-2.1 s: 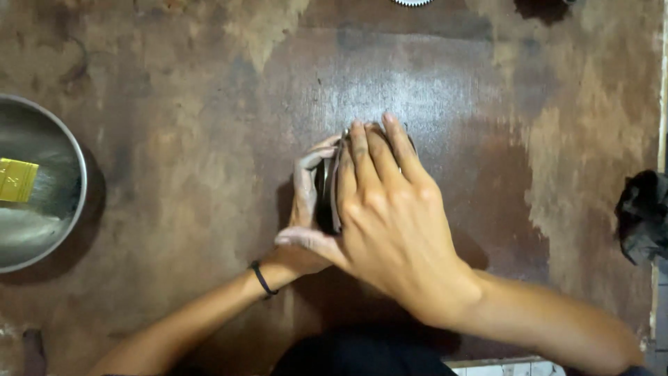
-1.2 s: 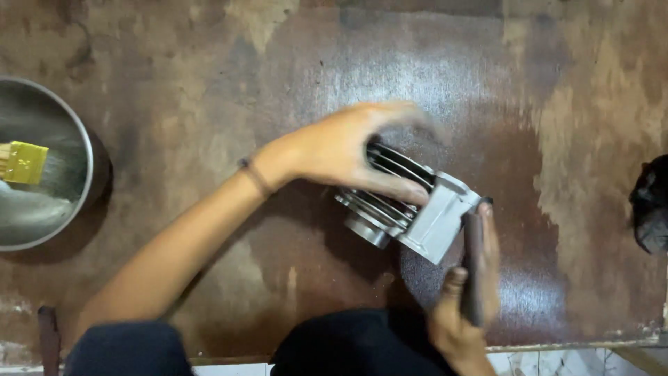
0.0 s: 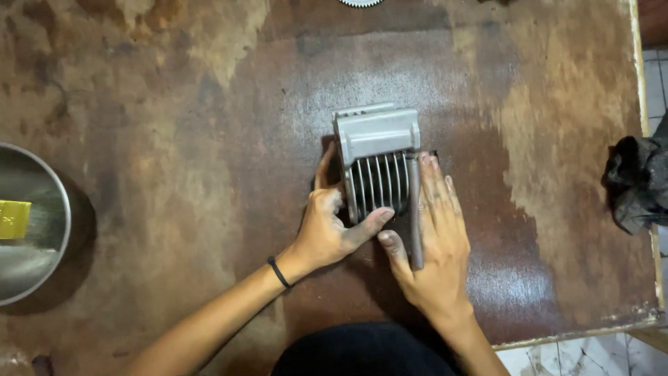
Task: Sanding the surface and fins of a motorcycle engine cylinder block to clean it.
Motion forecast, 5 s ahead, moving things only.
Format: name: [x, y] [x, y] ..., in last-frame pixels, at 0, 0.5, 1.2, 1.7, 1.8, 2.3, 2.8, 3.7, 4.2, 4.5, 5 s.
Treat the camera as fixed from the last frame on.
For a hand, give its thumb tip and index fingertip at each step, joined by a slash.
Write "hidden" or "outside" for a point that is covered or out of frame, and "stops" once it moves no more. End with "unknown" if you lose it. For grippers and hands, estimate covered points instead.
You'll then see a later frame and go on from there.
finned metal engine cylinder block: [377, 164] [375, 158] [378, 153] [376, 157] [378, 155] [377, 150] [380, 154] [379, 151] [378, 151] [375, 150] [370, 149]
folded dark sandpaper sheet: [417, 209] [421, 221] [420, 206] [424, 217] [426, 226] [423, 188] [430, 208] [425, 176] [435, 162] [432, 172] [414, 134]
left hand: [387, 215]/[387, 185] [385, 205]/[381, 180] [386, 204]/[381, 170] [382, 216]/[386, 188] [380, 215]/[383, 186] [384, 209]/[384, 187] [388, 212]/[387, 178] [382, 211]/[387, 179] [383, 210]/[384, 178] stops
right hand: [381, 228]/[420, 166] [409, 220]/[420, 182] [408, 211]/[418, 165] [414, 221]/[416, 177] [418, 228]/[421, 187] [412, 190]/[423, 146] [425, 211]/[428, 168] [406, 184]/[433, 127] [426, 183]/[443, 147] [420, 188]/[414, 158] [399, 144]/[415, 80]

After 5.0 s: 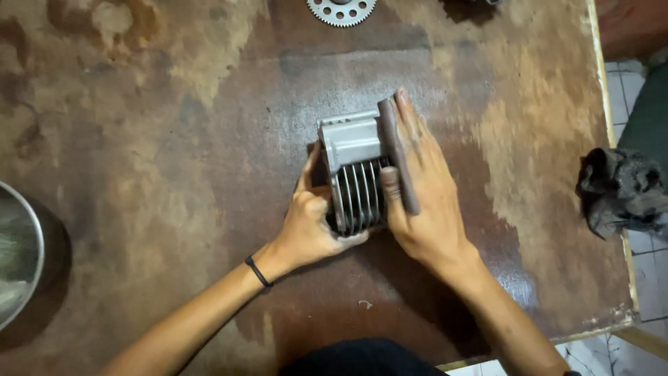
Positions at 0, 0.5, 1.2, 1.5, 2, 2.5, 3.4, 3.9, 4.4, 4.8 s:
finned metal engine cylinder block: [357, 171] [359, 177] [365, 172] [364, 175] [363, 171] [368, 175] [373, 170] [371, 170] [364, 169] [375, 164]
folded dark sandpaper sheet: [398, 157] [371, 165] [338, 179] [345, 184] [360, 224] [360, 219] [350, 220] [369, 234] [360, 199] [385, 183]
left hand: [370, 232]/[369, 199] [366, 233]/[365, 189] [355, 233]/[363, 204] [352, 226]/[364, 191] [362, 236]/[364, 187] [361, 228]/[360, 181] [358, 239]/[364, 193] [343, 229]/[331, 223] [349, 232]/[356, 199] [351, 226]/[344, 213]
right hand: [384, 167]/[396, 108] [351, 178]/[362, 117] [310, 210]/[312, 143] [328, 201]/[313, 157] [340, 246]/[349, 192] [315, 258]/[354, 185] [389, 243]/[342, 233] [375, 264]/[346, 243] [366, 247]/[332, 213] [338, 222]/[385, 156]

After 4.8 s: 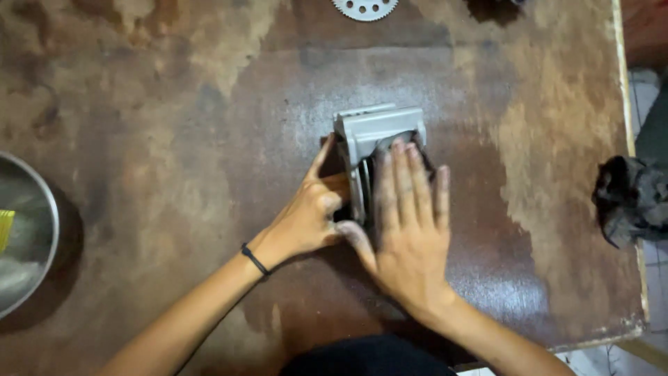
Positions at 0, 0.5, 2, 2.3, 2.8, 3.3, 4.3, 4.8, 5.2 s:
finned metal engine cylinder block: [381, 164] [373, 169] [370, 171] [369, 172] [368, 171] [371, 172] [372, 174] [370, 170] [368, 169]
folded dark sandpaper sheet: [391, 183] [414, 226] [414, 216] [414, 229] [413, 216] [420, 211] [416, 189] [414, 201] [414, 210]
left hand: [355, 225]/[349, 212] [368, 233]/[372, 206] [380, 235]/[378, 193] [379, 234]/[378, 193] [378, 232]/[378, 191] [377, 231]/[377, 194] [375, 235]/[375, 196] [371, 234]/[375, 205] [376, 229]/[376, 196]
right hand: [343, 221]/[392, 155] [379, 254]/[420, 189] [380, 239]/[411, 177] [392, 236]/[409, 190] [402, 222]/[408, 178] [403, 209]/[414, 163] [376, 201]/[410, 139] [397, 203]/[415, 161] [395, 216]/[414, 172]

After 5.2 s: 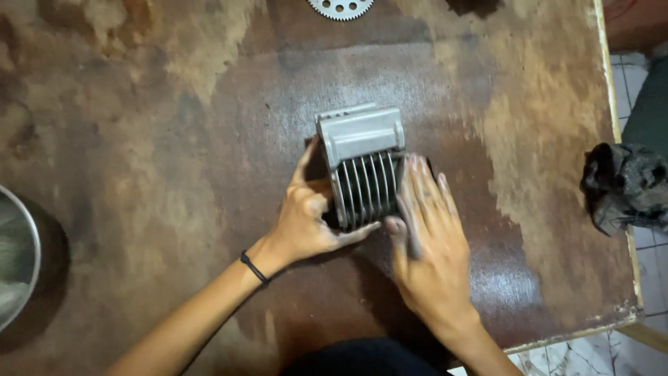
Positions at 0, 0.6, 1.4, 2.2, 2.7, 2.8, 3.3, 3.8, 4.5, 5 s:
folded dark sandpaper sheet: [410, 207] [417, 204] [408, 228] [415, 203] [420, 212] [420, 196] [409, 182] [422, 177] [420, 178] [395, 161]
right hand: [391, 214]/[409, 167] [404, 206]/[404, 166] [404, 230]/[403, 194] [406, 205]/[411, 166] [410, 209]/[407, 164] [409, 199]/[407, 155] [369, 201]/[415, 126] [394, 171]/[401, 119] [402, 197]/[416, 165] [362, 213]/[385, 155]

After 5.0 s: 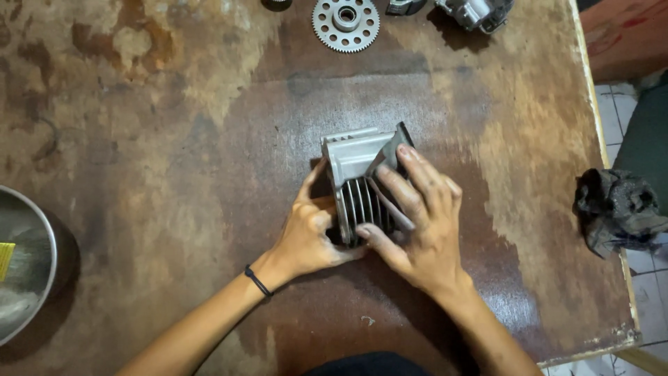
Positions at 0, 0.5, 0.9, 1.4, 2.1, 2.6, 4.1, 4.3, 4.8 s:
folded dark sandpaper sheet: [391, 175] [372, 172] [367, 171] [374, 175] [356, 210] [362, 241] [363, 219] [363, 234] [356, 260]
left hand: [368, 247]/[371, 205] [370, 242]/[368, 207] [366, 249]/[368, 211] [362, 248]/[366, 209] [348, 239]/[320, 239] [359, 241]/[363, 197] [362, 244]/[362, 192] [355, 244]/[365, 216] [343, 233]/[352, 217]
right hand: [362, 224]/[382, 170] [348, 204]/[342, 148] [329, 216]/[354, 135] [331, 214]/[361, 134] [320, 249]/[354, 164] [325, 270]/[356, 200] [365, 242]/[337, 202] [367, 254]/[327, 233] [381, 273]/[340, 253]

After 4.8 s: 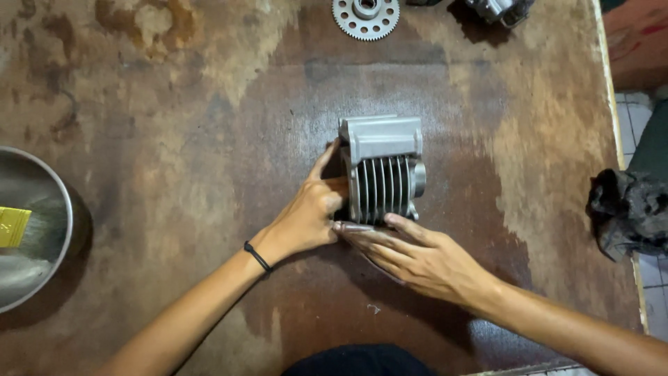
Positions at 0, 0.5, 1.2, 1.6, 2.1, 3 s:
finned metal engine cylinder block: [382, 169] [380, 165] [383, 168] [386, 147] [379, 190] [367, 176]
folded dark sandpaper sheet: [367, 247] [366, 247] [375, 248] [382, 233] [400, 163] [362, 162]
left hand: [356, 219]/[366, 203] [356, 213]/[360, 203] [361, 222]/[365, 201] [370, 237]/[366, 207] [383, 207]/[386, 185] [373, 223]/[374, 178]
right hand: [392, 261]/[352, 239] [403, 266]/[371, 247] [410, 272]/[374, 249] [401, 252]/[360, 231] [393, 183]/[362, 135] [349, 180]/[345, 132]

